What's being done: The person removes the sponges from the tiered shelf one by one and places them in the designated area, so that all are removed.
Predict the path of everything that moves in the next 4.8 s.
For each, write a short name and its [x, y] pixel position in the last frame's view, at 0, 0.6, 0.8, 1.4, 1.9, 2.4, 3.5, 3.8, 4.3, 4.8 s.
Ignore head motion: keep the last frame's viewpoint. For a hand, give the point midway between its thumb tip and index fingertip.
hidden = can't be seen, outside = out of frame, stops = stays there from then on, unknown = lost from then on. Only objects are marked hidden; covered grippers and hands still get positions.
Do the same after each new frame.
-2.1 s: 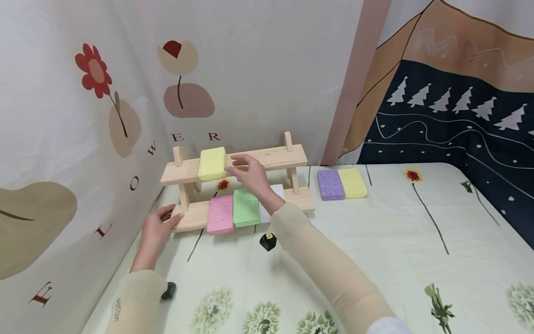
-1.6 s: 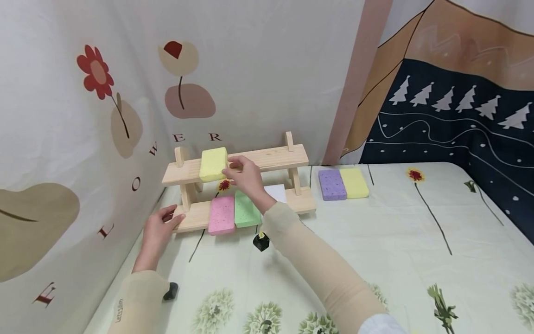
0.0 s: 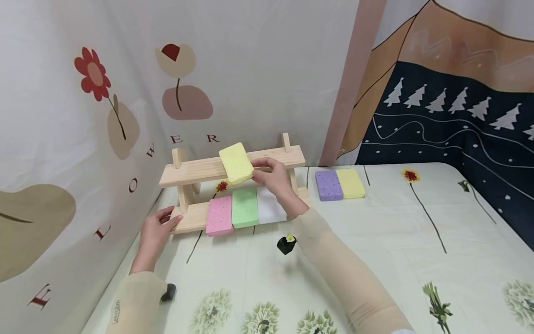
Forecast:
yellow sponge: [236, 162] [252, 162] [257, 162] [274, 163] [291, 161] [312, 157] [362, 164] [367, 169] [373, 177] [375, 180]
right hand: [244, 168] [261, 168] [266, 168] [283, 169] [301, 168] [322, 166] [370, 173] [375, 178] [380, 185] [383, 187]

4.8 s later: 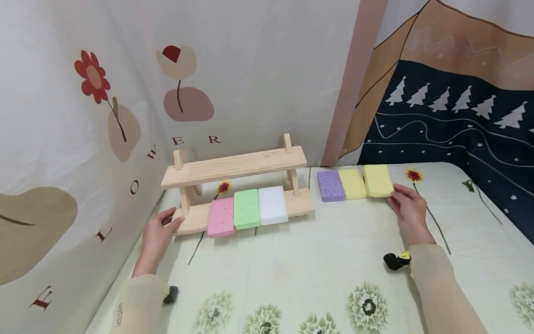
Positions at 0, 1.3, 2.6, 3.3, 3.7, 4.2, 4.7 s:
right hand: [386, 188] [385, 191] [385, 193] [388, 189] [388, 182] [373, 178] [354, 179]

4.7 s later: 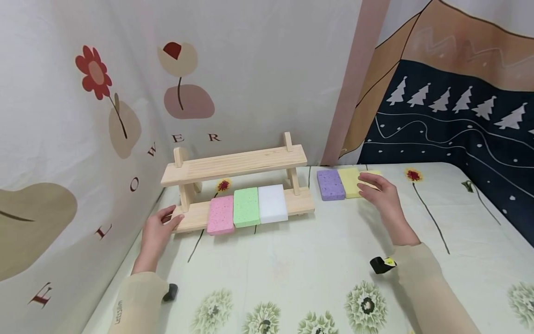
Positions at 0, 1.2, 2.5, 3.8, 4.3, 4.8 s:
white sponge: [273, 203] [273, 203] [273, 203] [276, 202] [290, 201] [314, 202]
right hand: [354, 178] [316, 190] [287, 202] [283, 202] [300, 202] [324, 204]

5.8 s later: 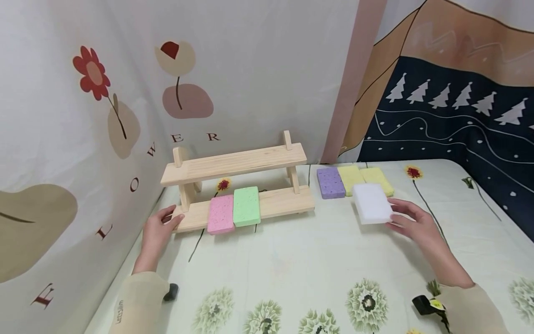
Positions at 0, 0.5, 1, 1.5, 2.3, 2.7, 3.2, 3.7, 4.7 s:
white sponge: [372, 203] [391, 211] stops
right hand: [381, 207] [399, 214] [400, 214] [401, 214] [405, 208] [402, 202] [381, 196] [347, 194] [281, 207]

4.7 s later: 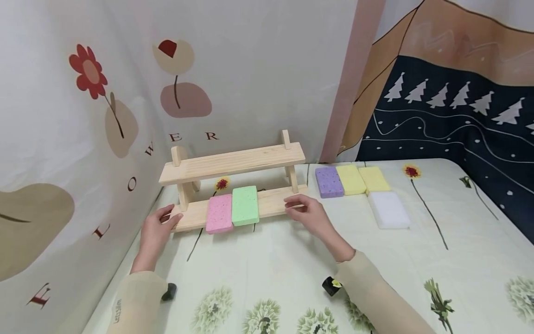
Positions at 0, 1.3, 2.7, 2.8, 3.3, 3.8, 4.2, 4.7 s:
green sponge: [245, 205] [245, 206] [286, 206] [290, 206] [319, 203] [344, 205] [350, 210] [351, 213]
right hand: [279, 206] [248, 210] [295, 212] [299, 211] [328, 209] [353, 211] [358, 212] [357, 220]

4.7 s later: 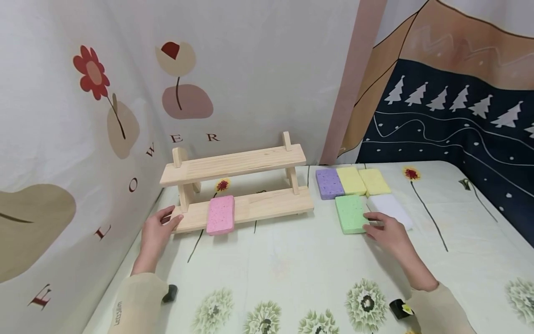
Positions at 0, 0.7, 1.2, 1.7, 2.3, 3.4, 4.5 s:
right hand: [357, 221] [356, 215] [347, 207] [330, 203] [298, 205] [230, 220] [228, 221]

